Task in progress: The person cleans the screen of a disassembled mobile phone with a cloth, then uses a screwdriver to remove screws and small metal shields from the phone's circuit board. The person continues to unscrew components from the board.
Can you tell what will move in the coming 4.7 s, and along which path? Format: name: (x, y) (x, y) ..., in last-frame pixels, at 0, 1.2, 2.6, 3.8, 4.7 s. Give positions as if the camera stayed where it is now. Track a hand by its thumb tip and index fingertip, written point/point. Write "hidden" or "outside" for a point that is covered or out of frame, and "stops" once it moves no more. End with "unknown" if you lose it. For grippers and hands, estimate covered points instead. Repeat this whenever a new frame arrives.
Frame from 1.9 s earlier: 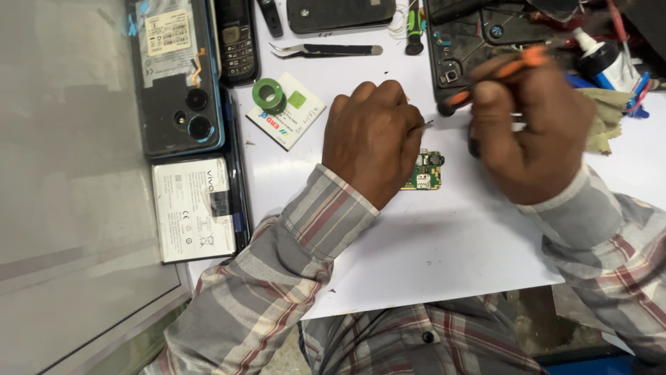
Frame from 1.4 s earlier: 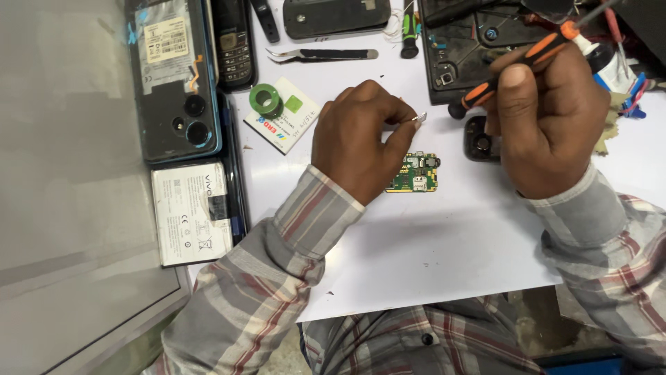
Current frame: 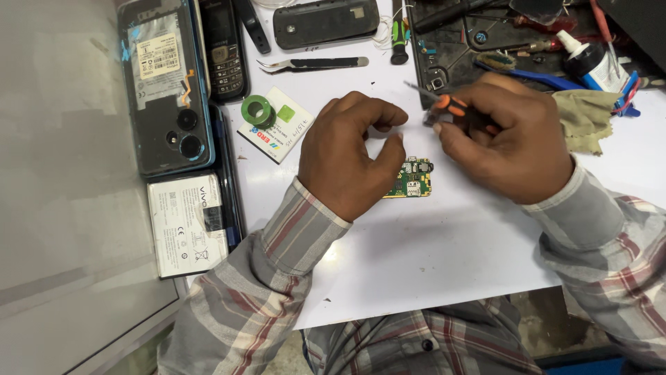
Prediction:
orange and black screwdriver: (458, 109) (555, 88) (492, 105) (461, 143) (480, 119)
green phone circuit board: (406, 179) (392, 126) (408, 147) (415, 140) (352, 107)
small square metal shield: hidden (376, 129) hidden hidden (439, 107)
left hand: (398, 138)/(401, 119) (369, 108)/(398, 88) (381, 108)/(416, 131) (385, 107)/(422, 127) (324, 80)/(361, 84)
right hand: (450, 129)/(449, 110) (613, 73)/(560, 90) (513, 83)/(489, 112) (419, 160)/(419, 122) (458, 125)/(461, 108)

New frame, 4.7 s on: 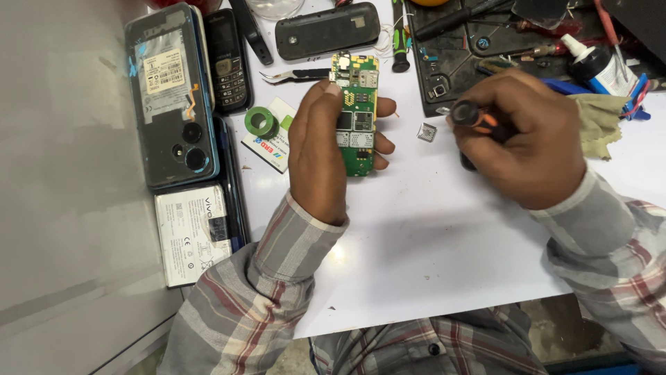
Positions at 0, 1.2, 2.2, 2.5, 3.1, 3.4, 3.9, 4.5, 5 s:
orange and black screwdriver: (485, 123) (575, 99) (561, 109) (562, 109) (577, 95) (589, 87) (557, 102) (540, 123) (534, 129)
green phone circuit board: (355, 115) (393, 128) (409, 147) (413, 151) (428, 139) (423, 145) (423, 145) (401, 141) (403, 139)
left hand: (327, 88)/(364, 91) (360, 92)/(415, 106) (383, 97)/(421, 137) (387, 103)/(424, 142) (396, 129)/(430, 99) (421, 149)/(434, 127) (389, 103)/(444, 122) (362, 91)/(425, 130) (376, 99)/(411, 120)
right hand: (463, 129)/(466, 112) (603, 67)/(538, 102) (551, 108)/(533, 115) (553, 111)/(534, 118) (570, 88)/(549, 104) (590, 79)/(567, 103) (537, 100)/(526, 106) (500, 129)/(499, 125) (489, 134)/(492, 133)

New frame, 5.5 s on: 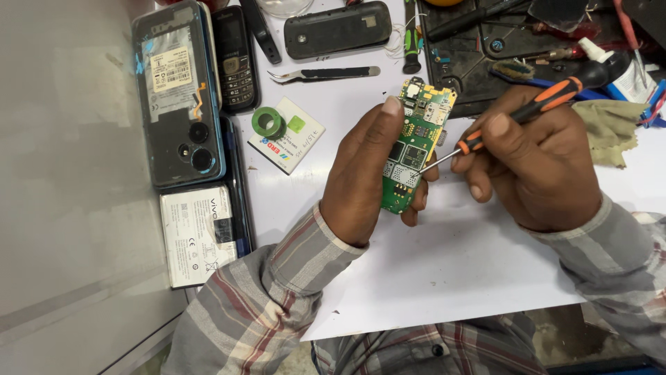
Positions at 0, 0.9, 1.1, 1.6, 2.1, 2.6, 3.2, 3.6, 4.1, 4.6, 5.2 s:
orange and black screwdriver: (508, 122) (560, 108) (529, 121) (515, 133) (521, 136) (528, 84) (574, 169) (552, 249) (541, 257) (539, 246) (539, 244)
green phone circuit board: (415, 146) (438, 131) (434, 128) (438, 127) (438, 135) (413, 190) (404, 185) (416, 191) stops
left hand: (384, 101)/(422, 136) (410, 138)/(440, 97) (404, 124)/(440, 93) (405, 122)/(441, 95) (391, 109)/(440, 97) (421, 185)/(405, 167) (407, 212)/(408, 154) (423, 210)/(428, 177) stops
right hand: (503, 121)/(485, 137) (528, 112)/(517, 142) (498, 140)/(491, 155) (485, 169)/(479, 179) (491, 173)/(481, 178) (504, 112)/(483, 135) (495, 173)/(505, 156) (492, 241)/(498, 219) (481, 248)/(489, 225) (485, 241)/(486, 222) (485, 237)/(482, 220)

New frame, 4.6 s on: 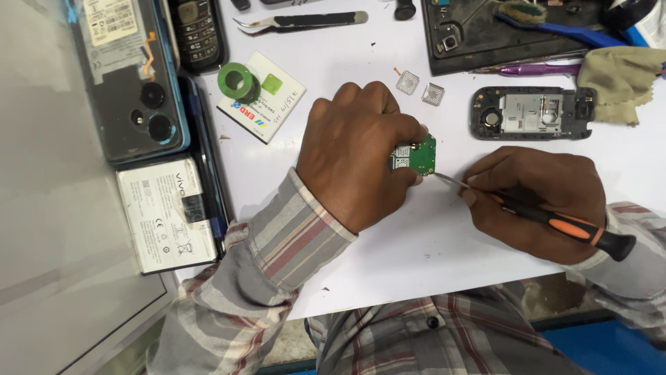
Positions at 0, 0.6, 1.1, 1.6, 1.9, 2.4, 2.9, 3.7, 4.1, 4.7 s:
orange and black screwdriver: (533, 213) (533, 210) (531, 210) (531, 209) (527, 208) (527, 208) (533, 209) (533, 201) (523, 205) (520, 204)
green phone circuit board: (408, 156) (409, 155) (407, 155) (407, 155) (407, 156) (407, 156) (407, 156) (398, 144) (403, 149) (413, 154)
left hand: (411, 178)/(419, 143) (413, 177)/(418, 141) (412, 180)/(419, 139) (411, 182)/(418, 141) (410, 182)/(417, 142) (410, 180)/(419, 143) (409, 181)/(418, 141) (393, 161)/(398, 118) (394, 169)/(412, 132) (387, 174)/(421, 136)
right hand: (478, 208)/(480, 189) (478, 205)/(476, 188) (475, 203)/(475, 188) (472, 201)/(476, 189) (472, 201)/(475, 190) (473, 201)/(473, 188) (474, 202)/(478, 189) (483, 199)/(478, 172) (472, 209)/(461, 185) (473, 207)/(464, 187)

